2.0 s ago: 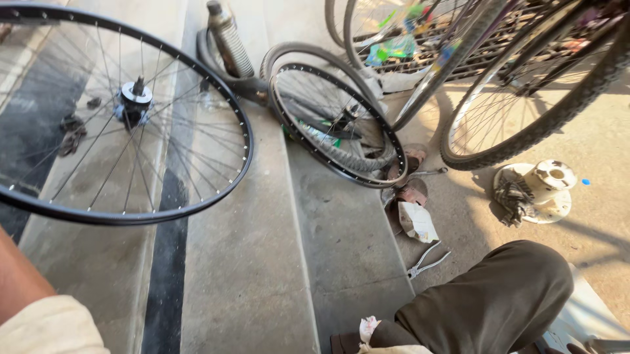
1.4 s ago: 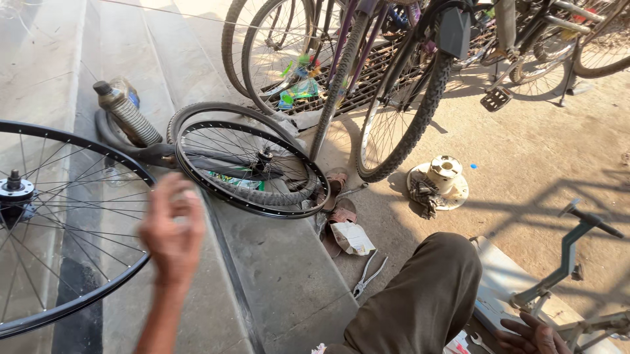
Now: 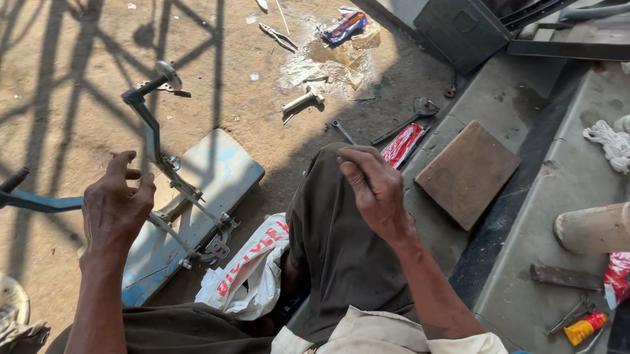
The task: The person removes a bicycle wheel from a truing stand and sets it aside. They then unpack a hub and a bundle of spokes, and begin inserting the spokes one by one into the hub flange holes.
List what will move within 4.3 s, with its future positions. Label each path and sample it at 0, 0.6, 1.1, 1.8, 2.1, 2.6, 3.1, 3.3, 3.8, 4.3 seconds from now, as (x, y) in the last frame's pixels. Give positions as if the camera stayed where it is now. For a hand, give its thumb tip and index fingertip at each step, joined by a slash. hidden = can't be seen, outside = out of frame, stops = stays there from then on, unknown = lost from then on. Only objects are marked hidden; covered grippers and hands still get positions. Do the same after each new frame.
blue truing stand with flat base: (177, 206) (177, 206) (180, 206) (187, 212) (181, 215) (213, 186) (261, 134) (271, 122) (286, 100) (288, 96)
left hand: (149, 177)/(132, 153) (43, 166)/(31, 157) outside outside outside (60, 135)/(61, 142) (183, 38)/(171, 47) (222, 18)/(192, 15) outside/(215, 8) (174, 130)/(150, 129)
right hand: (347, 167)/(347, 156) (358, 160)/(357, 149) (228, 174)/(228, 178) (220, 225)/(222, 216) (220, 234)/(213, 218) (253, 192)/(246, 180) (305, 131)/(301, 122) (315, 112)/(310, 105) (327, 82)/(324, 77) (329, 72)/(333, 69)

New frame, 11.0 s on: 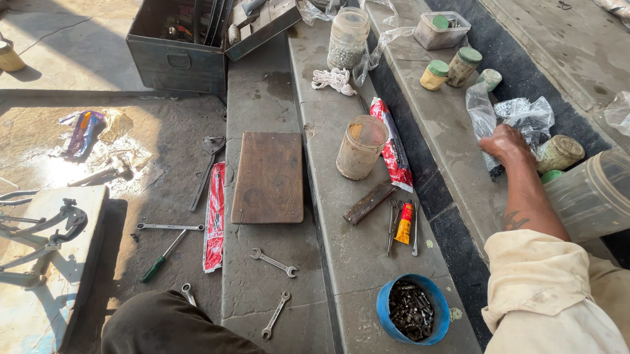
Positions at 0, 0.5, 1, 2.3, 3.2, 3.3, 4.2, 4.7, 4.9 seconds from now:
long plastic packet of spokes: (484, 123) (484, 137) (507, 122) (328, 227) (344, 246) (331, 250) (290, 271) stops
right hand: (482, 147)/(490, 143) (478, 153)/(487, 147) (493, 139)/(492, 122) (347, 222)/(345, 219) (354, 252)/(360, 240) (349, 252)/(354, 243) (302, 284)/(298, 283) (308, 318)/(289, 313) (320, 269)/(316, 255)

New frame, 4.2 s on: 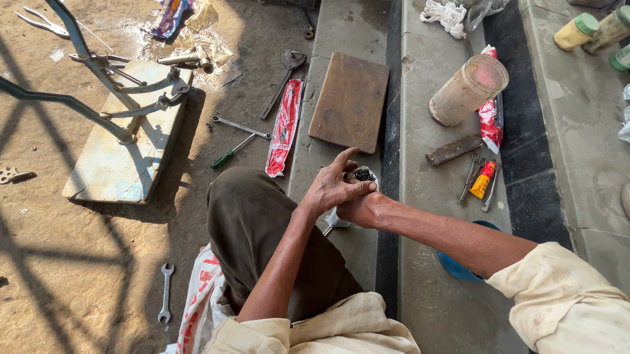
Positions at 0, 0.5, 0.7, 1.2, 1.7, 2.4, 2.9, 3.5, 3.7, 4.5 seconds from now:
long plastic packet of spokes: (352, 195) (356, 198) (357, 195) (364, 197) (365, 206) (364, 202) (364, 205) (353, 208) stops
bundle of black spokes: hidden hidden hidden hidden hidden (382, 186) (395, 179) (384, 175) (391, 175) (487, 148)
left hand: (372, 188)/(356, 150) (378, 197)/(368, 177) (376, 193)/(364, 167) (376, 208)/(371, 186) (368, 216)/(363, 201) (381, 200)/(378, 173) (389, 203)/(384, 187) (378, 194)/(373, 185) (383, 199)/(380, 183) (382, 195)/(374, 182)
right hand: (355, 210)/(350, 210) (373, 233)/(356, 224) (396, 195)/(393, 182) (387, 181)/(389, 171) (370, 204)/(368, 197) (382, 191)/(385, 177) (403, 175)/(402, 164) (371, 181)/(368, 166) (381, 176)/(373, 172) (493, 128)/(488, 132)

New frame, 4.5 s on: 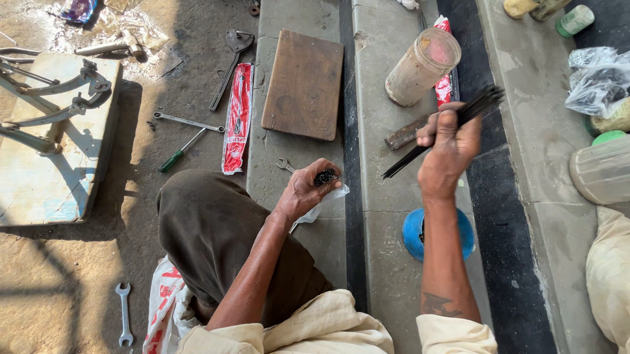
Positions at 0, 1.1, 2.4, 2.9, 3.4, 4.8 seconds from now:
long plastic packet of spokes: (319, 197) (337, 214) (344, 209) stops
bundle of black spokes: (443, 131) (407, 160) hidden hidden hidden (26, 346)
black bicycle hub: hidden outside hidden (550, 95) (545, 68) (74, 335)
small clear plastic bag: (597, 88) (597, 88) (585, 86) (568, 91) (560, 66) (68, 341)
left hand: (344, 185)/(336, 171) (376, 205)/(364, 199) unknown
right hand: (447, 110)/(443, 113) (406, 146)/(392, 146) (575, 81)/(570, 82) (588, 80)/(583, 75) (586, 58)/(584, 50) (141, 225)/(124, 225)

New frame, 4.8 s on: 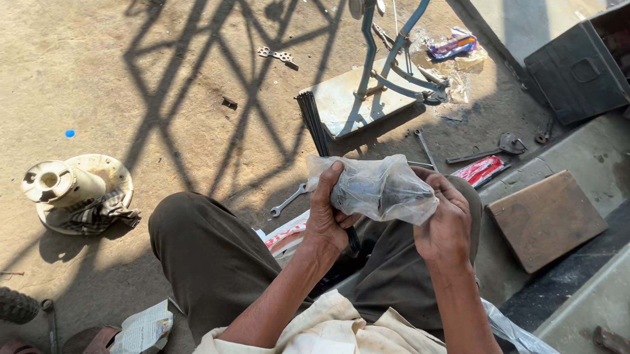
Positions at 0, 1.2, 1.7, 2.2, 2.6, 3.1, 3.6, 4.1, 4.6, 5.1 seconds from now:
bundle of black spokes: (327, 167) (274, 163) (280, 165) (276, 164) (273, 166) (285, 167) (302, 170) (273, 161) (175, 145) outside
black bicycle hub: (379, 190) (318, 174) (325, 181) (306, 180) (307, 176) (330, 187) (343, 197) (381, 210) (400, 196) (374, 197)
small clear plastic bag: (372, 189) (309, 171) (319, 180) (297, 180) (295, 176) (313, 182) (327, 187) (335, 196) (246, 177) (134, 176)
left hand: (337, 165)/(345, 180) (291, 164)/(296, 172) (295, 171)/(302, 177) (269, 168)/(295, 169) (273, 166)/(297, 169) (303, 170)/(315, 177) (308, 168)/(316, 181) (294, 165)/(296, 173) (196, 143)/(198, 149) outside
right hand: (434, 180)/(416, 170) (340, 188)/(353, 150) (376, 158)/(375, 155) (358, 188)/(355, 181) (403, 170)/(409, 149) (363, 210)/(365, 177) (372, 214)/(374, 200) (405, 219)/(406, 207) (447, 207)/(442, 197) (406, 201)/(404, 194)

